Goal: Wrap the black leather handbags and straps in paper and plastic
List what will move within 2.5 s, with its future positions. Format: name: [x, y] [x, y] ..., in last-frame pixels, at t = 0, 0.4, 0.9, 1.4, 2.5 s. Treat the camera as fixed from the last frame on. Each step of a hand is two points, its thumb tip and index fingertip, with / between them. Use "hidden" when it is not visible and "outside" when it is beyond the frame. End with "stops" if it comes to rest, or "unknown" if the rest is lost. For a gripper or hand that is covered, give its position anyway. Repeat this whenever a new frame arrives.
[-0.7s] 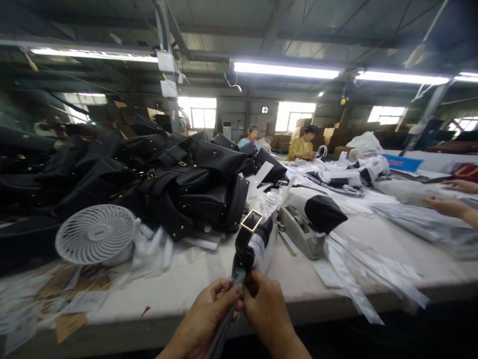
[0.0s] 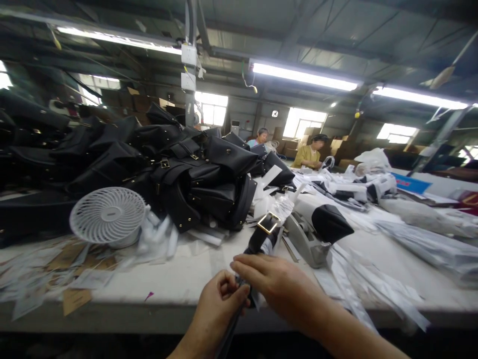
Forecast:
black leather handbag with gold buckle: [264, 243] [266, 230] [271, 227] [260, 244] [273, 239]
left hand: [251, 283]/[237, 285] [250, 284]/[233, 289] [249, 284]/[233, 289] [245, 278]/[233, 283] [231, 225]/[227, 206]
right hand: [247, 279]/[231, 273] [240, 272]/[239, 272] unknown

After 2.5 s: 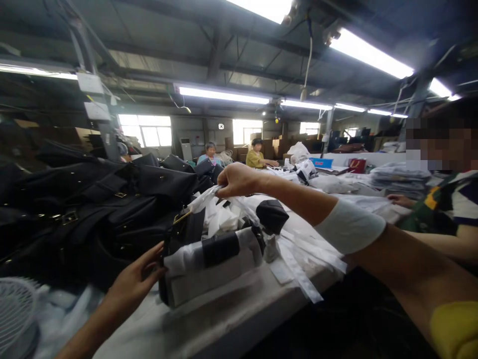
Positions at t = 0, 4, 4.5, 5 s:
black leather handbag with gold buckle: [211, 261] [219, 270] [219, 270] [218, 266]
short clear plastic sleeve: hidden [284, 269] [263, 318] outside
right hand: [219, 194]/[227, 194] [286, 268]/[296, 284] [275, 319]/[287, 344] [232, 356]/[227, 341]

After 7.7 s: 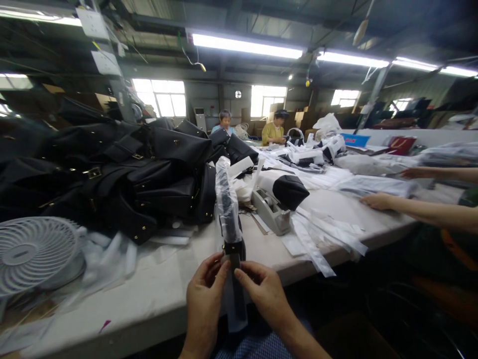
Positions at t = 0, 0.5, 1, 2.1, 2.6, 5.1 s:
black leather handbag with gold buckle: [229, 217] [229, 217] [224, 217] [220, 218] [218, 221] hidden
short clear plastic sleeve: [236, 297] [235, 296] [229, 299] [219, 271] [215, 277] hidden
left hand: [228, 262]/[220, 254] [228, 260]/[224, 257] [223, 259]/[222, 256] [217, 277]/[213, 262] [211, 301]/[214, 285] unknown
right hand: [235, 269]/[231, 266] [236, 261]/[232, 262] [227, 257]/[228, 269] [218, 257]/[217, 274] [215, 258]/[217, 276] [283, 201]/[283, 205]

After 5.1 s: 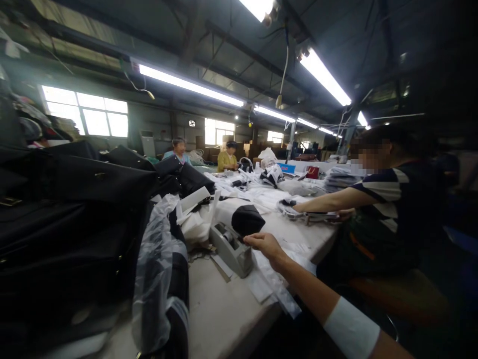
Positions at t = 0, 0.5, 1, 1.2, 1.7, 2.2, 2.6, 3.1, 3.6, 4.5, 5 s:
black leather handbag with gold buckle: hidden hidden [162, 301] [154, 299] [159, 295] [156, 300] [155, 296] [149, 303] [150, 284] [160, 299] [162, 310]
right hand: [243, 238]/[244, 241] [246, 251]/[250, 262] outside outside outside outside outside outside outside outside outside

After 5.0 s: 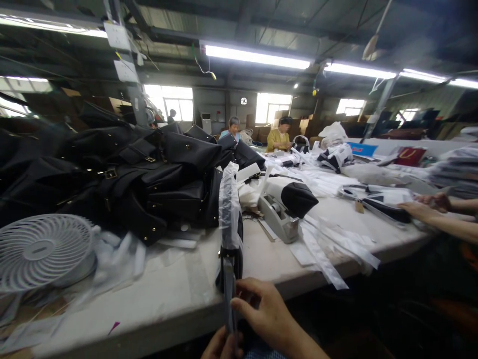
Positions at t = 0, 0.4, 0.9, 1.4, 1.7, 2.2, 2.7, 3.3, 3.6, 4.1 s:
black leather handbag with gold buckle: [230, 234] [232, 235] [258, 235] [265, 256] [250, 254] [220, 254] [204, 264] [190, 270] [195, 271] [194, 271]
short clear plastic sleeve: [230, 304] [229, 294] hidden hidden hidden hidden hidden hidden hidden hidden
right hand: [234, 300]/[230, 296] [255, 266]/[249, 257] [256, 245]/[258, 227] [312, 267]/[295, 246] [297, 240]/[278, 227] [269, 215]/[258, 181] [189, 210]/[187, 210] [176, 218]/[169, 210] [180, 225]/[162, 204] [173, 216]/[156, 217]

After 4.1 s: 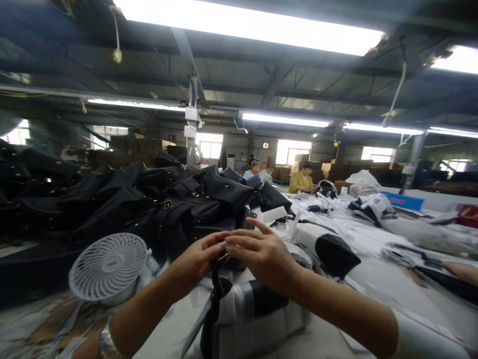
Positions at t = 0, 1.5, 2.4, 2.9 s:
black leather handbag with gold buckle: [255, 311] [253, 313] [261, 307] [266, 306]
left hand: [227, 243]/[233, 233] [231, 250]/[235, 248] [212, 265]/[223, 259] [231, 249]/[235, 242]
right hand: [235, 253]/[223, 252] [233, 257]/[229, 250] [225, 268]/[227, 259] [226, 273]/[223, 263]

